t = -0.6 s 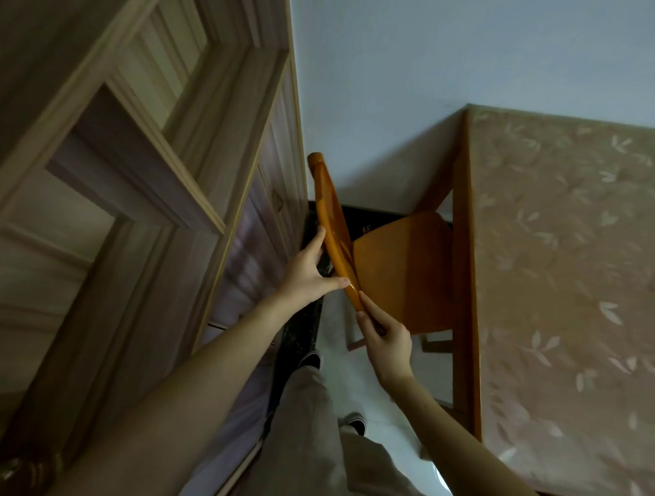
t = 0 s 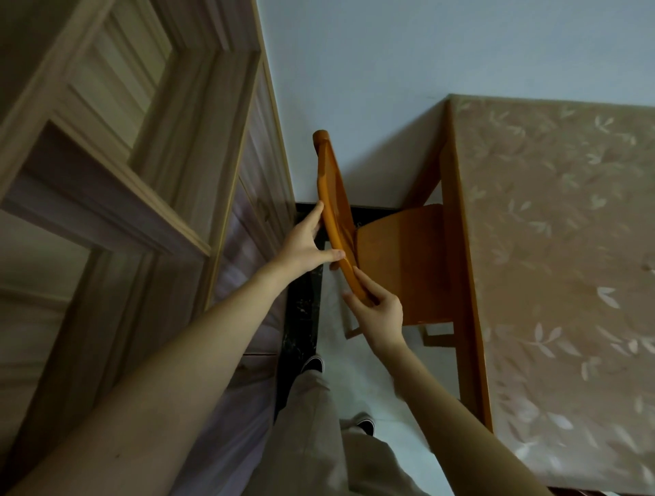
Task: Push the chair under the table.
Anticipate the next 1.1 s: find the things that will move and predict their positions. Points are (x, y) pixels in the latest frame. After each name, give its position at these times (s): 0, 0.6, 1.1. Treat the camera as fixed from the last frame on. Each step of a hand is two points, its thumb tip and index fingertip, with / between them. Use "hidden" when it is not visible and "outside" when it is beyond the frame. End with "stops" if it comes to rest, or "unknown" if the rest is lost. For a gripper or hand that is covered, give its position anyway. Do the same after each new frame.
orange wooden chair: (377, 251) (375, 226) (388, 208)
left hand: (345, 257)/(319, 205) (341, 224)/(320, 176) (359, 201)/(339, 155)
right hand: (346, 292)/(356, 268) (334, 261)/(350, 235) (353, 237)/(368, 214)

